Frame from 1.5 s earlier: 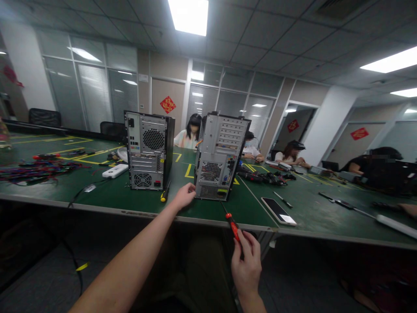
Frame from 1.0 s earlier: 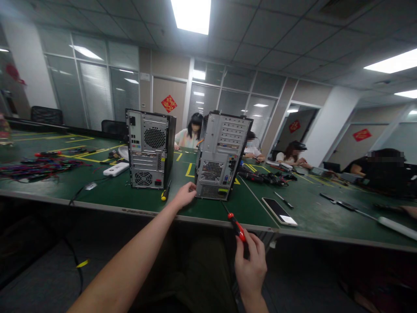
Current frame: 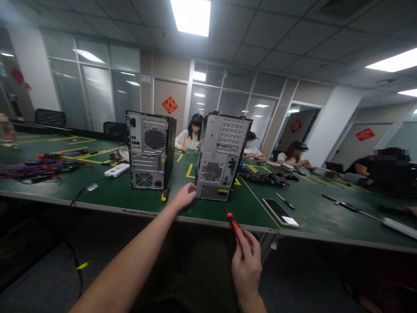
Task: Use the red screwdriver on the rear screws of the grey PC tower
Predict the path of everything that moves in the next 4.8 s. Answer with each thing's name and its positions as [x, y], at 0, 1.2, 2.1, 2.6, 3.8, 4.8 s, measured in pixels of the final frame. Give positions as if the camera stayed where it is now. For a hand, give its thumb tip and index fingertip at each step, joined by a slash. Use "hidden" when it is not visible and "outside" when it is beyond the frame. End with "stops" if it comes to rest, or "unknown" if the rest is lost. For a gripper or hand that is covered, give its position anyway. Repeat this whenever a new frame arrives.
right hand: [238, 241]/[236, 229] [237, 240]/[237, 227] [233, 237]/[239, 234] [238, 239]/[241, 228] [240, 239]/[242, 225] [235, 238]/[239, 237]

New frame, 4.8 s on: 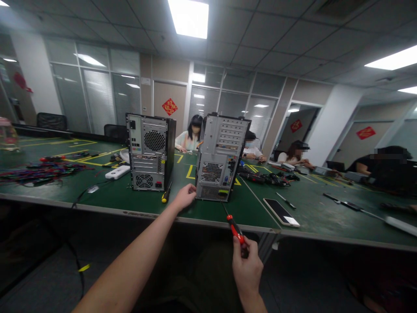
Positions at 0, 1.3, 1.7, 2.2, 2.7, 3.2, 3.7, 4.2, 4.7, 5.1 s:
right hand: [235, 238]/[239, 238] [237, 239]/[241, 235] [234, 242]/[233, 230] [236, 242]/[236, 228] [233, 240]/[237, 230] [233, 240]/[239, 232] [238, 241]/[240, 227] [235, 241]/[236, 228] [236, 239]/[240, 233] [237, 240]/[239, 226]

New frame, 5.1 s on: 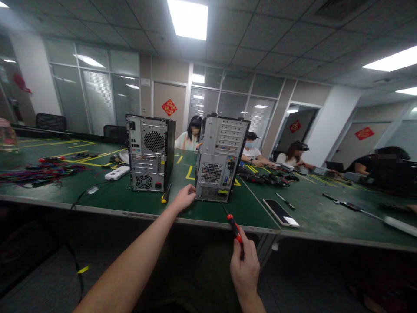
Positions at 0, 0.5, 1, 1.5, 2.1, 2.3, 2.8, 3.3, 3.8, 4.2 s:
right hand: [237, 241]/[238, 227] [234, 240]/[239, 237] [239, 242]/[240, 230] [237, 243]/[238, 230] [234, 241]/[237, 233] [237, 242]/[236, 230] [234, 240]/[238, 233] stops

